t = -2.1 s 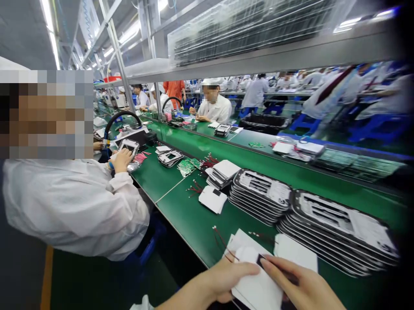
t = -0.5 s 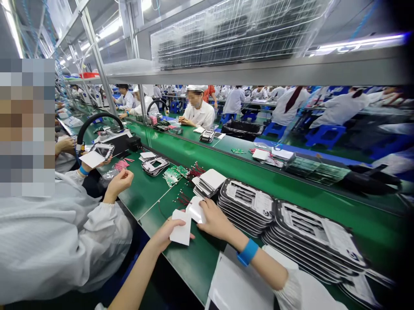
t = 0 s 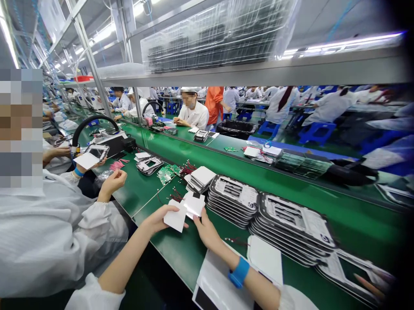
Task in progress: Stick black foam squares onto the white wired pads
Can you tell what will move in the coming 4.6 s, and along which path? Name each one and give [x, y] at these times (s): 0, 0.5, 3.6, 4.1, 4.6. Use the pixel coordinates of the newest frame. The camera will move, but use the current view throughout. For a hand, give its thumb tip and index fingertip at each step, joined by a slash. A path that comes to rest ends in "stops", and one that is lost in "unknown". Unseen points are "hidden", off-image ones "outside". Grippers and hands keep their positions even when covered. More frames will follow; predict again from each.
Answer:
white wired pad: [175, 215] [169, 214] hidden hidden [228, 293]
left hand: [181, 204]/[187, 210] [176, 211]/[177, 205] unknown
right hand: [195, 214]/[195, 205] [205, 219]/[201, 210] unknown

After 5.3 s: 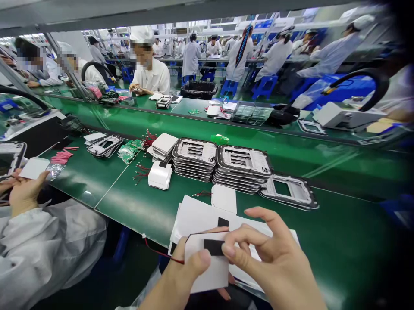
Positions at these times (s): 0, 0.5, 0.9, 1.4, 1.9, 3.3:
white wired pad: [207, 261] [206, 259] [207, 261] [206, 260] [206, 258] [166, 188]
black foam square: [214, 247] [214, 244] [214, 244] [213, 243] [211, 242] [171, 173]
left hand: [208, 248]/[217, 230] [211, 243]/[216, 230] [212, 245]/[215, 232] [212, 244]/[214, 233] [211, 238]/[212, 231] [156, 195]/[161, 191]
right hand: [223, 232]/[242, 213] [222, 228]/[243, 217] [222, 227]/[246, 220] [222, 226]/[242, 220] [220, 226]/[244, 222] [168, 168]/[170, 176]

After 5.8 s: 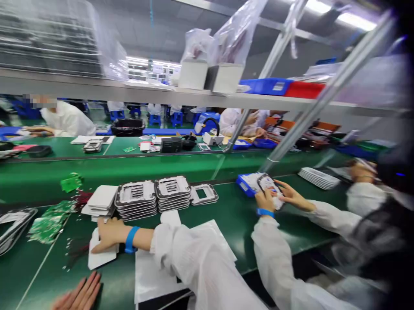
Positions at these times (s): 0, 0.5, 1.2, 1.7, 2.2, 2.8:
small pile of foam-topped wired pads: [102, 247] [100, 247] [97, 246] [96, 253] [94, 257] [114, 165]

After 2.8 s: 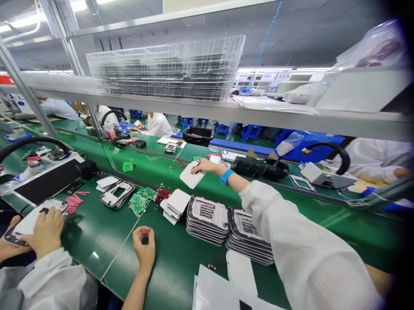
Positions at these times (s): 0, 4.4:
small pile of foam-topped wired pads: [192, 175] [147, 166]
left hand: [150, 229]/[144, 228] outside

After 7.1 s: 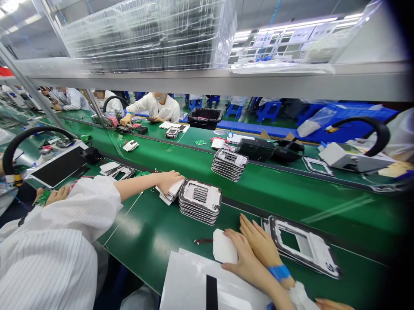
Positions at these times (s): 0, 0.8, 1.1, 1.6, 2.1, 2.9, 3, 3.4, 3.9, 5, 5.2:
thick stack of white wired pads: [172, 188] [172, 188] [171, 188] [181, 221] [194, 233] [224, 252] [225, 253] [228, 261] [244, 306] [242, 307] [228, 288]
left hand: [168, 196]/[185, 181] [166, 196]/[181, 178] [165, 199]/[176, 176] [172, 232]/[182, 199] [185, 250]/[203, 219] [213, 271]/[233, 236] [214, 270]/[234, 238] [218, 278]/[235, 247] [188, 245]/[193, 236] [201, 247]/[201, 239] [183, 242]/[187, 232]

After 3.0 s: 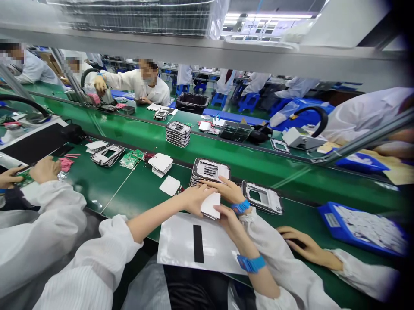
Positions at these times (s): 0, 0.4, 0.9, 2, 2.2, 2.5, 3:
thick stack of white wired pads: [210, 205] [212, 211] [222, 236] [221, 237] [211, 227] [196, 220] [187, 219]
left hand: [202, 216]/[217, 192] [205, 221]/[218, 199] [182, 199]/[186, 193] [190, 206]/[191, 200] [176, 201]/[180, 194] [159, 201]/[162, 198] [177, 222]/[175, 216]
right hand: [212, 194]/[208, 194] [214, 206]/[208, 206] [229, 232]/[215, 226] [228, 236]/[224, 236] [216, 225]/[215, 225] [200, 218]/[199, 218] [191, 217]/[188, 216]

